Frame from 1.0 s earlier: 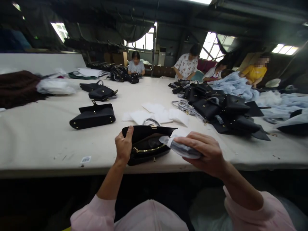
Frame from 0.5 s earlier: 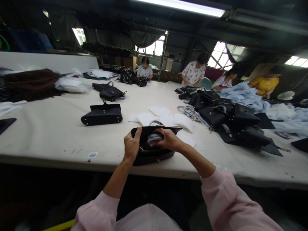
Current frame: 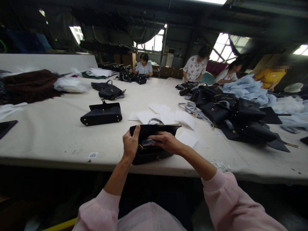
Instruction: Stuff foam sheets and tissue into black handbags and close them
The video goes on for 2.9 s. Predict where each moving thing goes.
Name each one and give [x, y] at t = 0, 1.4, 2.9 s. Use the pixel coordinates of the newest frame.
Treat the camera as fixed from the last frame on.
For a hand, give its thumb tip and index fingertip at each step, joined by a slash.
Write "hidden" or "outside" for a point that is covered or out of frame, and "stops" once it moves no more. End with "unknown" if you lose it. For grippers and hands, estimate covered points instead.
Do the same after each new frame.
left hand: [139, 127]/[139, 132] [144, 148]/[134, 134] [146, 146]/[136, 134]
right hand: [152, 144]/[147, 138] [163, 134]/[162, 132] [169, 149]/[174, 137]

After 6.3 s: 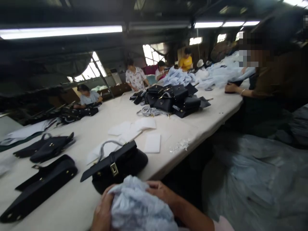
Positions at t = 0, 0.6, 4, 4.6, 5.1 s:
pale blue tissue paper sheet: [137, 207] [139, 206] [138, 226] [121, 221] [153, 209]
left hand: [119, 192]/[119, 186] [128, 192]/[128, 190] unknown
right hand: [146, 191]/[139, 188] [149, 198]/[142, 181] [203, 164]/[205, 164] [178, 196]/[173, 182] [200, 173]/[198, 170]

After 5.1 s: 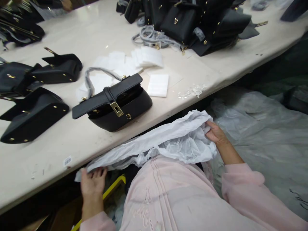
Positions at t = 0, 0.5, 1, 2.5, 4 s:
pale blue tissue paper sheet: [156, 142] [172, 139] [169, 150] [136, 166] [164, 134]
left hand: [86, 168]/[94, 165] [147, 154]/[144, 152] [99, 179]/[96, 179] [154, 181]/[150, 147] [132, 156]/[133, 153]
right hand: [206, 121]/[205, 118] [199, 124]/[197, 122] [231, 123]/[237, 121] [156, 163]/[146, 164] [192, 132]/[193, 131]

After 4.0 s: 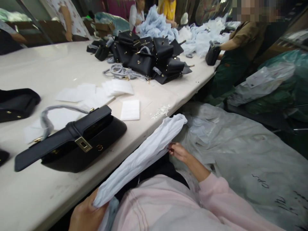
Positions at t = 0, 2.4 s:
pale blue tissue paper sheet: [142, 157] [127, 180]
left hand: [105, 198]/[107, 193] [103, 206]/[110, 205]
right hand: [167, 147]/[169, 146] [181, 130]/[178, 128]

